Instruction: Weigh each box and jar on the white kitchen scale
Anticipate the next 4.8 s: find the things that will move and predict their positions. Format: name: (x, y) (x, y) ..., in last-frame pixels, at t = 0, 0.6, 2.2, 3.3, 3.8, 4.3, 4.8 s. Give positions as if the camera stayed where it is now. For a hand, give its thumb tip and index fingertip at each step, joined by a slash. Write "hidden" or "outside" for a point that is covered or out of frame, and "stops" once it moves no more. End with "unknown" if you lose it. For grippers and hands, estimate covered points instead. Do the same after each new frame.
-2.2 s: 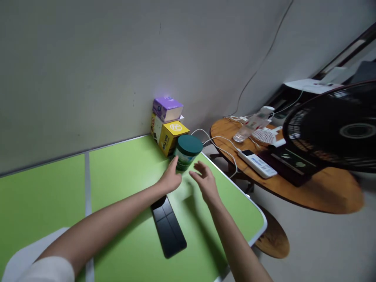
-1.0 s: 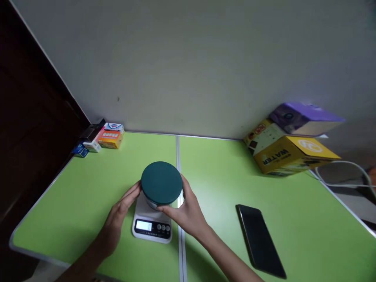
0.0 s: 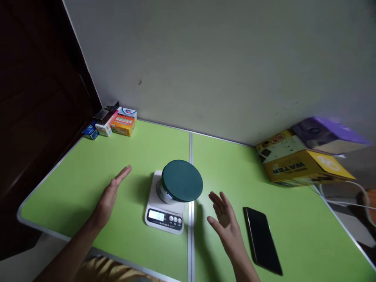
green jar with dark green lid: (179, 183) (186, 187) (113, 132) stops
yellow box with round white logo: (305, 168) (305, 168) (305, 168) (305, 168) (308, 166) (289, 176) (183, 174)
left hand: (113, 178)/(129, 168) (160, 201)/(162, 176) (102, 130)/(98, 126) (265, 227)/(253, 204) (316, 193)/(298, 164) (281, 201)/(278, 168) (169, 217)/(168, 178)
right hand: (208, 213)/(220, 192) (176, 201)/(187, 179) (104, 134)/(118, 119) (262, 221)/(247, 212) (333, 186)/(339, 176) (308, 206)/(309, 186) (204, 223)/(205, 186)

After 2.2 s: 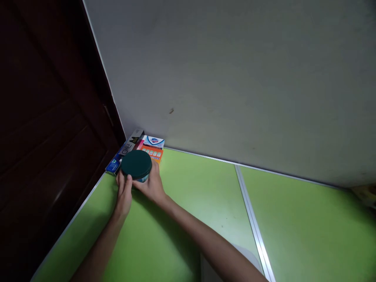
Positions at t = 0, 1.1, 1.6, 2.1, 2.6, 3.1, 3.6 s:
yellow box with round white logo: outside outside outside outside (258, 262) (255, 268) (255, 269)

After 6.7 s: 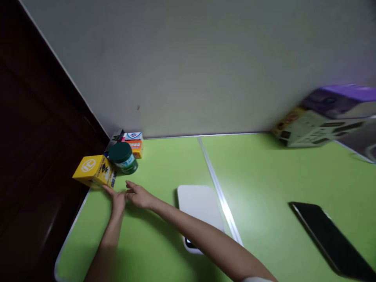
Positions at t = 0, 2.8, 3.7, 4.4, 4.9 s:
purple tissue pack: (344, 102) (344, 102) (204, 198) (154, 137) (130, 134)
left hand: (124, 189)/(102, 188) (154, 227)/(148, 206) (198, 229)/(185, 201) (138, 160)/(135, 145) (128, 159)/(126, 149)
right hand: (126, 197)/(125, 181) (284, 238)/(263, 218) (218, 211)/(216, 198) (154, 137)/(158, 136) (131, 131)/(133, 132)

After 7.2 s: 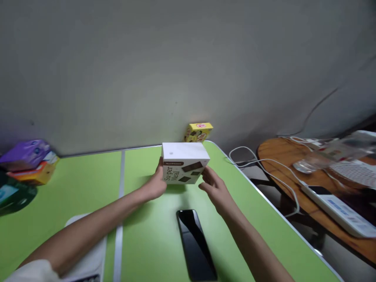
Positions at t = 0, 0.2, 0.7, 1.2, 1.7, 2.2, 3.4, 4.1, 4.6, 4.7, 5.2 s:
white Super Meal box: (184, 163) (137, 185) (78, 223) (83, 224) (83, 224) (83, 223) (63, 153) (69, 152) (65, 152) stops
left hand: (171, 183)/(169, 156) (107, 228)/(117, 188) outside/(53, 229) outside/(11, 238) outside/(24, 240) (40, 263)/(51, 211) (68, 184)/(63, 168) (72, 179)/(70, 165) (112, 219)/(125, 193) (141, 207)/(146, 182) (200, 145)/(192, 131)
right hand: (200, 184)/(195, 162) (158, 224)/(156, 187) (89, 271)/(99, 224) (123, 267)/(137, 230) (104, 261)/(117, 228) (78, 245)/(95, 213) (61, 158)/(71, 148) unknown

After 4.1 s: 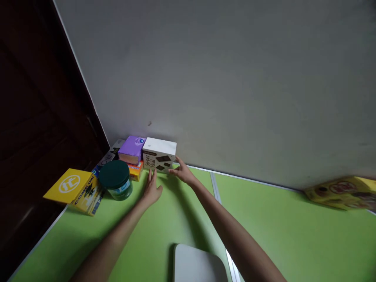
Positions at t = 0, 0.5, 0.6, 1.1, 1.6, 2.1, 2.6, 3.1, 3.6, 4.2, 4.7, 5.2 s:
small yellow cartoon snack box: (344, 193) (344, 193) (344, 193) (359, 192) (334, 233) outside outside outside (178, 218) (158, 171) stops
left hand: (162, 187)/(158, 169) outside/(275, 267) outside/(318, 270) outside/(364, 191) (368, 259)/(319, 216) outside/(189, 259) outside/(154, 247) outside/(168, 254) (140, 257)/(141, 228) (125, 248)/(130, 236) (149, 268)/(152, 248) outside/(168, 267)

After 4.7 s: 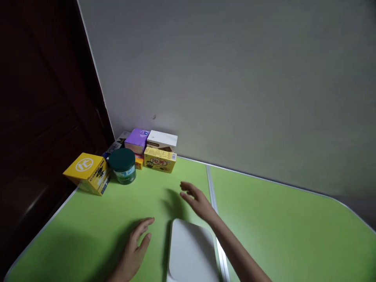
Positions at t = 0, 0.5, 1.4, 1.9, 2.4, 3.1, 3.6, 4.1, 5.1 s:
yellow box with round white logo: (88, 173) (88, 173) (88, 173) (88, 175) (125, 199) (209, 254) (201, 249) (201, 249) outside
left hand: (152, 232)/(153, 220) (166, 263)/(167, 235) (171, 265)/(168, 235) (101, 189)/(68, 185) unknown
right hand: (181, 191)/(179, 183) (223, 281)/(213, 252) outside/(208, 252) (220, 279)/(212, 257) outside/(219, 259) outside/(217, 234) outside/(235, 244) outside/(224, 235) outside

